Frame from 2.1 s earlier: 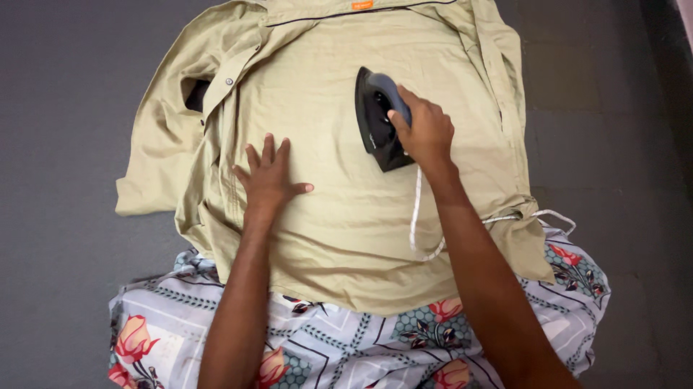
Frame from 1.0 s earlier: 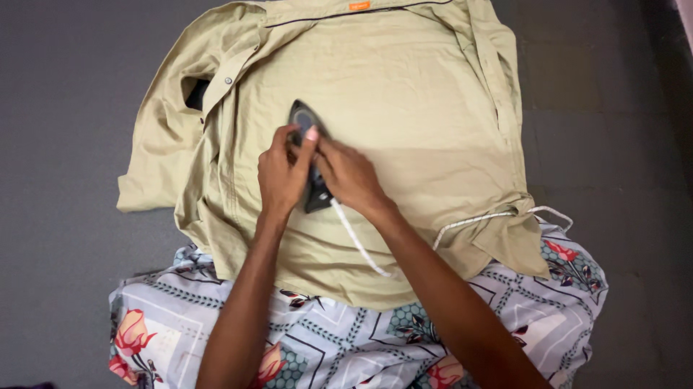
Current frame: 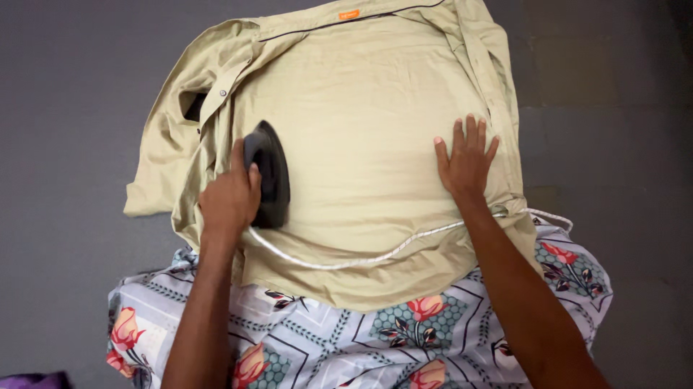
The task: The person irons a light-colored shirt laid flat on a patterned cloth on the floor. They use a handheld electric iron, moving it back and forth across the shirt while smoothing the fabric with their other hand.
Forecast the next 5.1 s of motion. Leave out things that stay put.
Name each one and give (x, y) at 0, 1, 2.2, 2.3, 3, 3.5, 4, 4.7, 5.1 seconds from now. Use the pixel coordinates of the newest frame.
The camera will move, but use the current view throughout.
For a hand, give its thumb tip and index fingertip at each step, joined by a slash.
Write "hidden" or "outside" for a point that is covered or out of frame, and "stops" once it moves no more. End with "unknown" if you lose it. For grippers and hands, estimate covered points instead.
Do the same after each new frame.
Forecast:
black electric iron with white cord: (265, 175) (259, 145) (267, 161) (274, 174) (279, 140) (284, 156) (271, 138) (292, 150) (295, 156)
left hand: (254, 167)/(235, 139) (249, 135)/(227, 106) (260, 156)/(239, 126) (265, 166)/(243, 136) (271, 128)/(252, 99) (275, 148)/(254, 119) (261, 129)/(239, 100) (286, 141)/(264, 111) (289, 150)/(267, 119)

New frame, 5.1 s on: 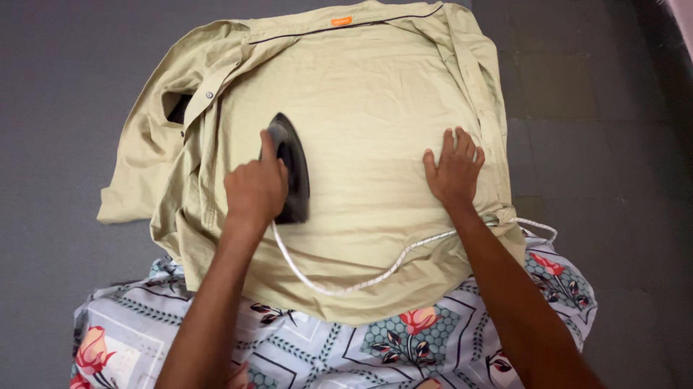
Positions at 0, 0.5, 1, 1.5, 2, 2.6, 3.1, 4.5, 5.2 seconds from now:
black electric iron with white cord: (287, 170) (291, 175) (290, 171) (292, 176) (288, 156) (293, 168) (294, 155) (303, 186) (315, 190)
left hand: (281, 164)/(259, 132) (285, 167)/(263, 135) (284, 165)/(261, 133) (287, 169)/(264, 137) (283, 147)/(262, 117) (291, 157)/(266, 127) (291, 146)/(270, 114) (265, 200)/(257, 181) (272, 209)/(256, 182)
right hand: (428, 153)/(450, 130) (429, 153)/(450, 131) (428, 153)/(450, 131) (429, 152)/(451, 130) (429, 153)/(451, 130) (429, 153)/(451, 131) (429, 153)/(450, 131) (425, 155)/(445, 134) (316, 199)/(324, 156)

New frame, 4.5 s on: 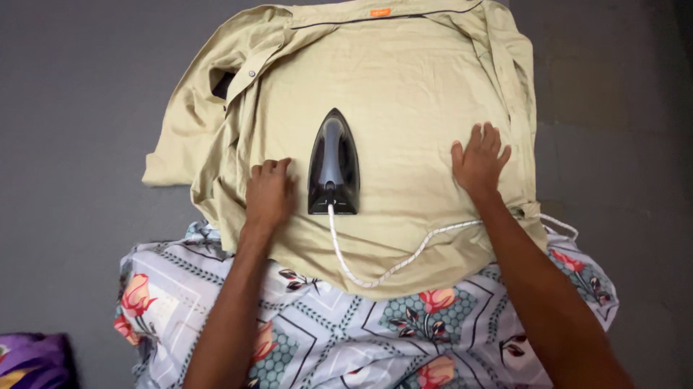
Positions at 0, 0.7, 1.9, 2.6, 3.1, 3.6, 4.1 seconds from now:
black electric iron with white cord: (334, 164) (345, 169) (437, 175) (436, 164) (446, 150) (445, 175) (445, 154)
left hand: (297, 174)/(290, 156) (301, 184)/(288, 157) (299, 181)/(290, 158) (307, 186)/(287, 159) stops
right hand: (453, 145)/(476, 125) (347, 176)/(359, 135) (447, 186)/(459, 148) (443, 173)/(458, 137) (452, 158)/(469, 122) (453, 185)/(468, 149) (452, 162)/(468, 124)

